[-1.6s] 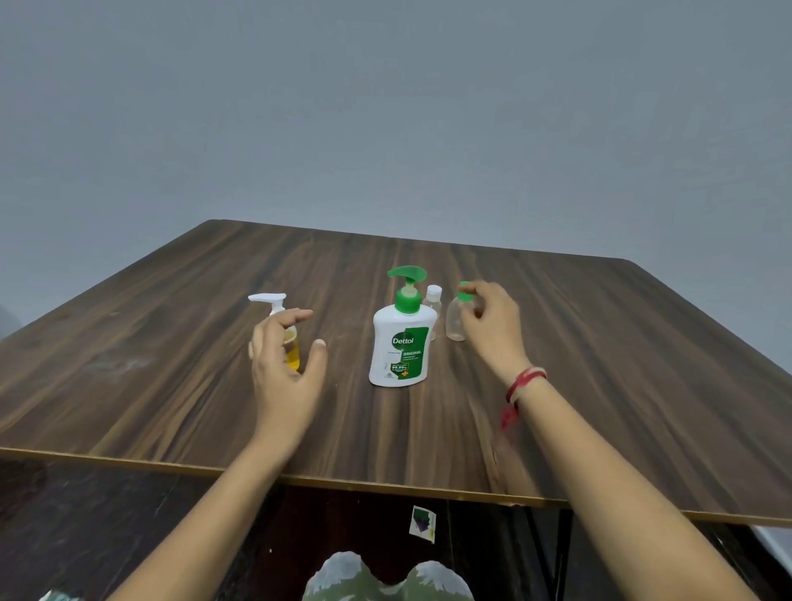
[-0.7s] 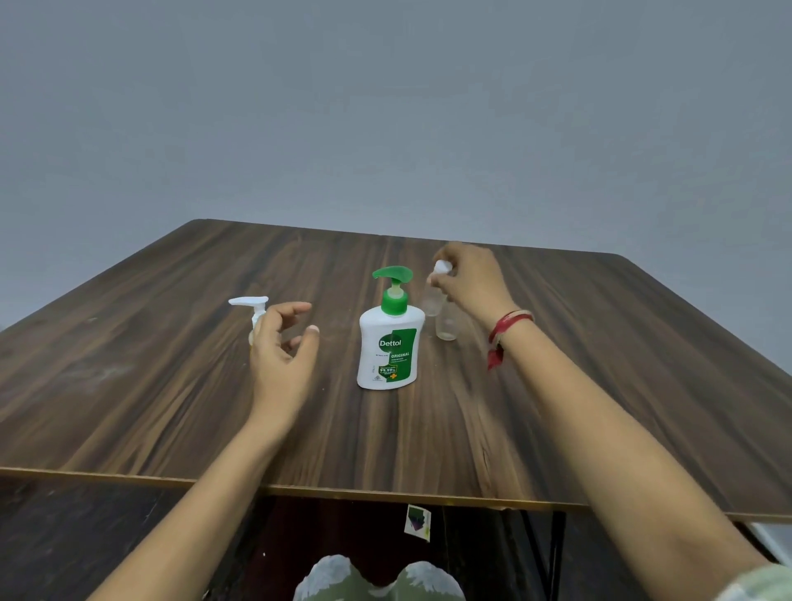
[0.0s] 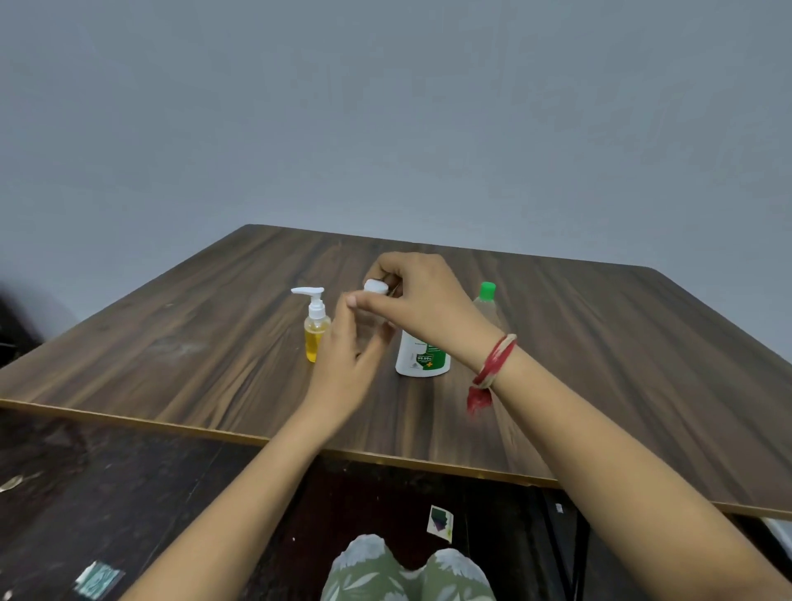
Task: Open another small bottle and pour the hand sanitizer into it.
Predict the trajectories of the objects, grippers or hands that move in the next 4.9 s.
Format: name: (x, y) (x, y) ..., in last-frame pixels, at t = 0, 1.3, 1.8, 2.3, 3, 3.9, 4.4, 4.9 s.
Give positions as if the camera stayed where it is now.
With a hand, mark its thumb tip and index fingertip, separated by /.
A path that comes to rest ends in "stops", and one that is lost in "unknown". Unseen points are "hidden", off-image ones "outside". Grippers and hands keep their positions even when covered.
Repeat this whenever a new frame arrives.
small clear plastic bottle with sticker: (368, 322) (371, 340) (376, 339) (377, 344) (376, 352) (391, 312) (402, 302) (394, 302)
small white bottle cap: (375, 288) (384, 313) (386, 313) (399, 313) (485, 352) (488, 362) stops
left hand: (387, 318)/(383, 293) (401, 341)/(393, 348) (412, 343)/(397, 347) (411, 348)/(403, 356) (378, 343)/(383, 338) (386, 301)/(387, 294) (391, 284)/(400, 295) (371, 269)/(395, 290)
right hand: (352, 292)/(373, 296) (384, 322)/(363, 323) (382, 350)/(346, 293) (397, 323)/(392, 318) (481, 357)/(479, 345) (431, 220)/(425, 229) (418, 264)/(407, 268) (419, 278)/(399, 288)

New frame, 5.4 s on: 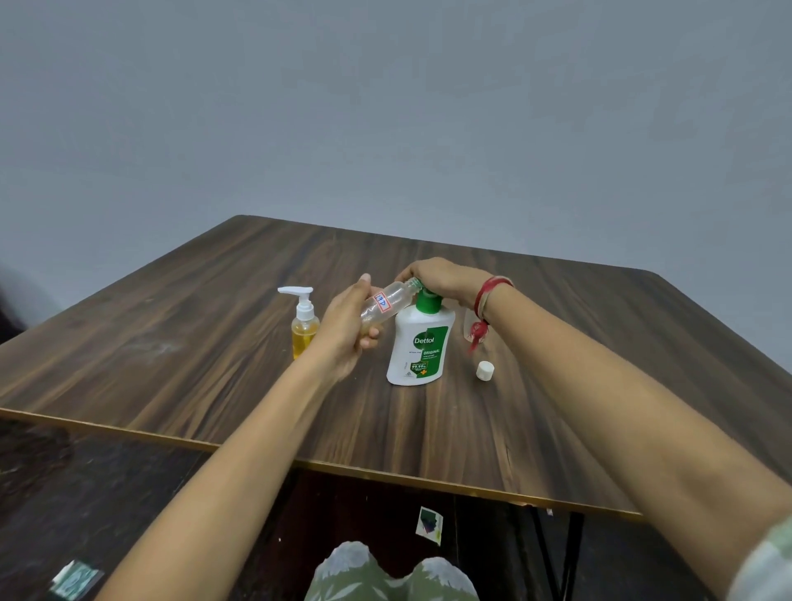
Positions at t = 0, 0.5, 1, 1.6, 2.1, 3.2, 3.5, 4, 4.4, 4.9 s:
left hand: (369, 276)/(387, 296) (366, 269)/(374, 294) (358, 270)/(390, 298) (364, 289)/(377, 305) (365, 287)/(378, 303) (364, 285)/(376, 306) (364, 283)/(377, 305) (366, 290)/(379, 306) stops
right hand: (416, 281)/(396, 293) (421, 283)/(400, 294) (422, 280)/(399, 293) (419, 283)/(406, 298) (420, 279)/(413, 287) (419, 281)/(408, 295) (422, 287)/(409, 302) (422, 279)/(416, 289) (424, 287)/(417, 299) (426, 286)/(415, 300)

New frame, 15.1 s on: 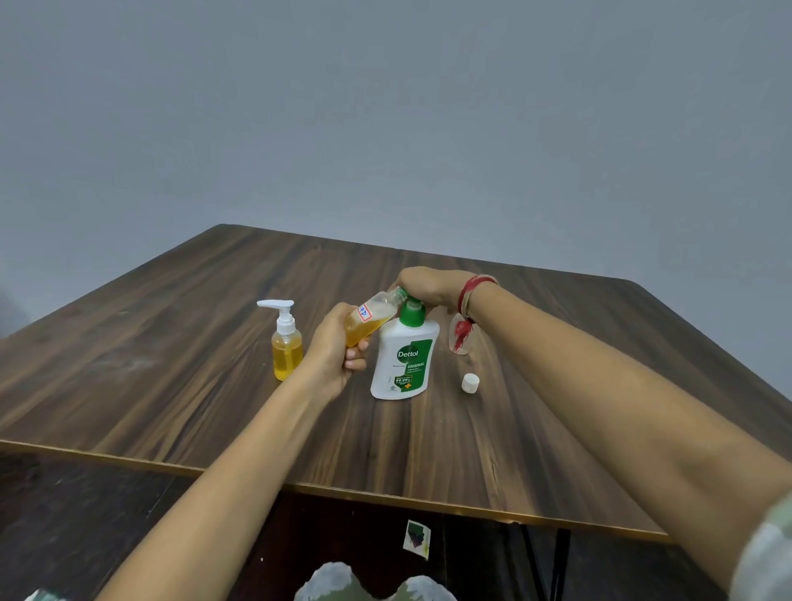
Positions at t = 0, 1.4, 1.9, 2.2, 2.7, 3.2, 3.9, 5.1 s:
right hand: (404, 293)/(393, 316) (406, 294)/(400, 311) (406, 295)/(398, 313) (406, 294)/(402, 303) stops

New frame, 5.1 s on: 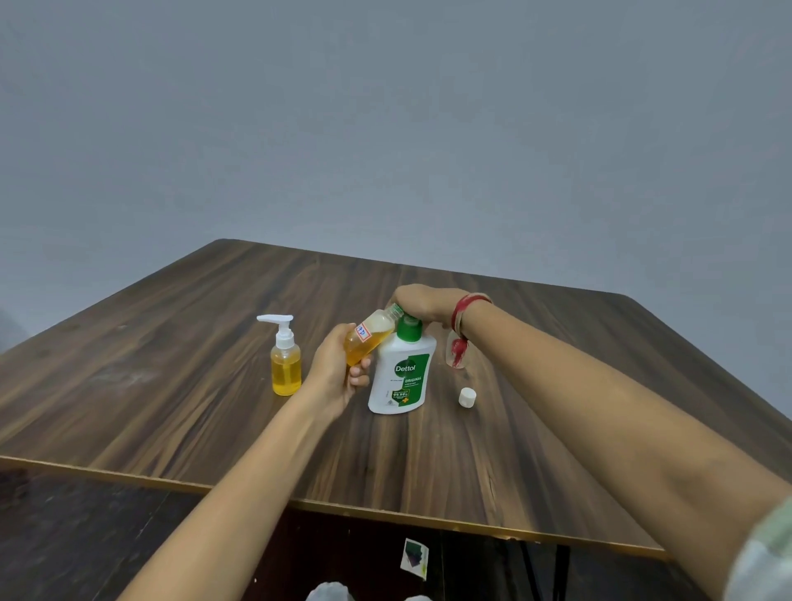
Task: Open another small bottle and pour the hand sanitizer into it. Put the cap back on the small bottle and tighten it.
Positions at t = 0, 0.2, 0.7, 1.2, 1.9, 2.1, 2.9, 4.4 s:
small clear plastic bottle with sticker: (369, 336) (369, 336) (370, 339) (367, 334) (374, 375) (381, 393) (377, 432) (374, 456)
small white bottle cap: (467, 398) (467, 398) (467, 398) (467, 398) (467, 398) (468, 399) (424, 381) (392, 428)
left hand: (356, 329)/(366, 341) (355, 328)/(365, 341) (360, 332)/(372, 344) (356, 329)/(366, 343) (365, 358)/(387, 379) (373, 379)/(393, 398) (370, 419)/(395, 438) (358, 428)/(387, 443)
right hand: (402, 308)/(398, 320) (399, 313)/(397, 329) (404, 308)/(396, 324) (415, 312)/(400, 318) (458, 329)/(463, 335) (463, 388)/(469, 382) (419, 393)/(415, 368) (367, 406)/(435, 426)

